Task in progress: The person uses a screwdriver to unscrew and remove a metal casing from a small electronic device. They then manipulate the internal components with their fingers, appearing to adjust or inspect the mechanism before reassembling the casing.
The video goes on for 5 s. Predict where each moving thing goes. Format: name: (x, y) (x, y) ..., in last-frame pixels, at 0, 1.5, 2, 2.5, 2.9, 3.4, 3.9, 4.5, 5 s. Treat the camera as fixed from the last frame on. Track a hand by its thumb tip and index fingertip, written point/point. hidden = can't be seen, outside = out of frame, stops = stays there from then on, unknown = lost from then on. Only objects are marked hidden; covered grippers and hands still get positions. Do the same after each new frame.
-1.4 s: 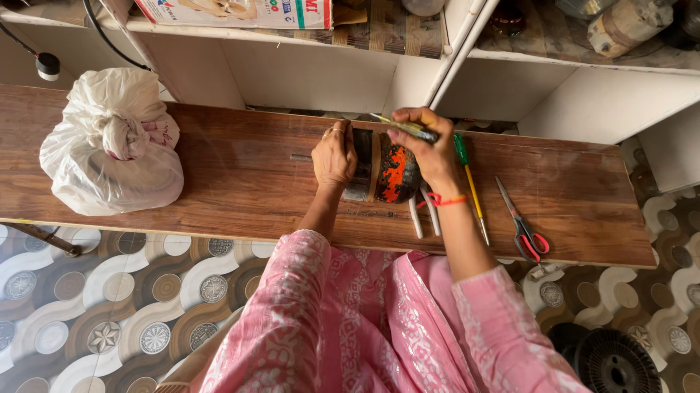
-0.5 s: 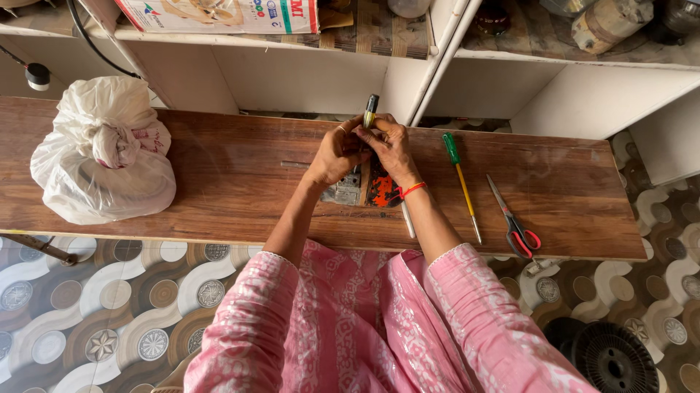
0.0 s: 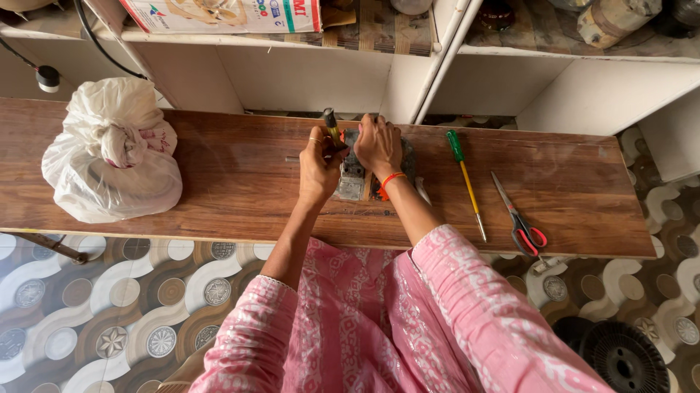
small black and yellow tester screwdriver: (334, 131) (347, 124) (340, 129) stops
left hand: (344, 149)/(333, 140) (365, 121)/(358, 95) (363, 129)/(350, 108) (349, 129)/(351, 112) (361, 128)/(348, 106) (351, 131)/(350, 114) (362, 131)/(353, 107) (357, 133)/(352, 105) (352, 128)/(346, 112)

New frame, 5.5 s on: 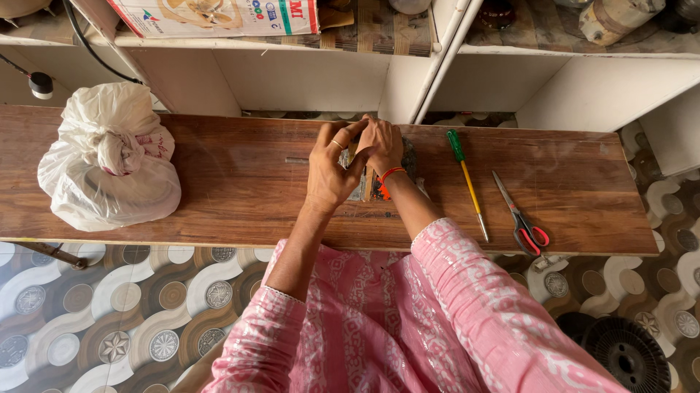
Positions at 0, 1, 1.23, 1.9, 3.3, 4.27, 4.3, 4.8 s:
small black and yellow tester screwdriver: (346, 151) (349, 139) (350, 138) (347, 134) (351, 137) (359, 137) stops
left hand: (365, 146)/(364, 119) (370, 135)/(363, 120) (359, 134)/(363, 122) (356, 130)/(351, 115) (358, 140)/(354, 121) (362, 141)/(360, 116) stops

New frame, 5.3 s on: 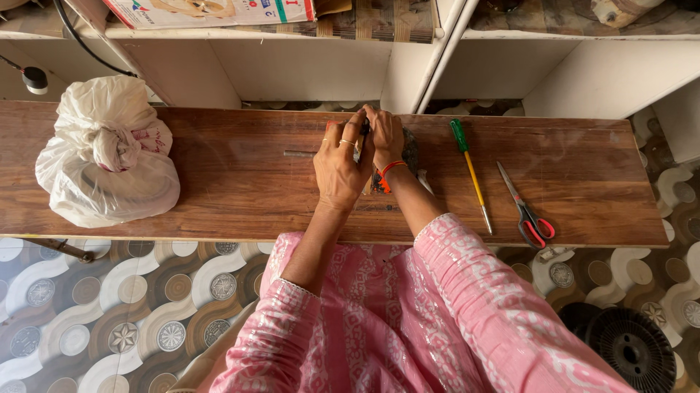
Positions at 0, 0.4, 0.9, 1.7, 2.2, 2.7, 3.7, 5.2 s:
left hand: (369, 134)/(360, 109) (370, 127)/(364, 105) (363, 135)/(353, 111) (368, 159)/(355, 137) (373, 191)/(355, 120) (376, 185)/(351, 116) stops
right hand: (363, 121)/(365, 116) (367, 124)/(367, 122) (358, 123)/(367, 106) (351, 133)/(354, 108) (346, 143)/(352, 126) (346, 143)/(349, 128) (357, 145)/(378, 130) (346, 140)/(354, 126)

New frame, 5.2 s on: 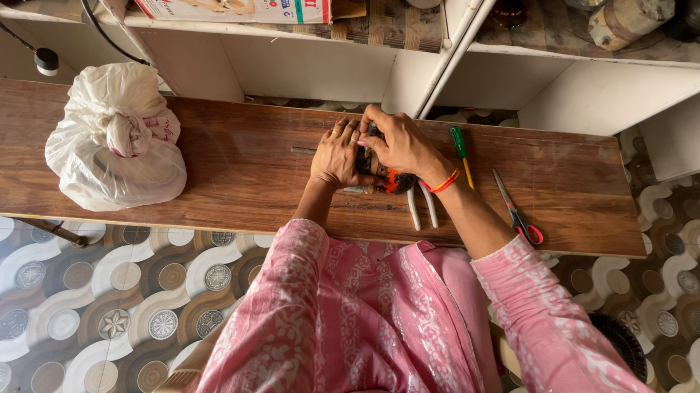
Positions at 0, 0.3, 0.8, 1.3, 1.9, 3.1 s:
small black and yellow tester screwdriver: (372, 134) (372, 133) (377, 132) (371, 136) (375, 131) (398, 127)
left hand: (382, 184)/(360, 119) (381, 184)/(360, 121) (381, 185)/(360, 124) (383, 185)/(360, 124) (382, 184)/(362, 125) (389, 168)/(334, 127)
right hand: (358, 140)/(366, 128) (354, 135)/(371, 119) (362, 137)/(382, 125) (354, 131)/(375, 124) (349, 144)/(375, 130) (390, 123)/(396, 120)

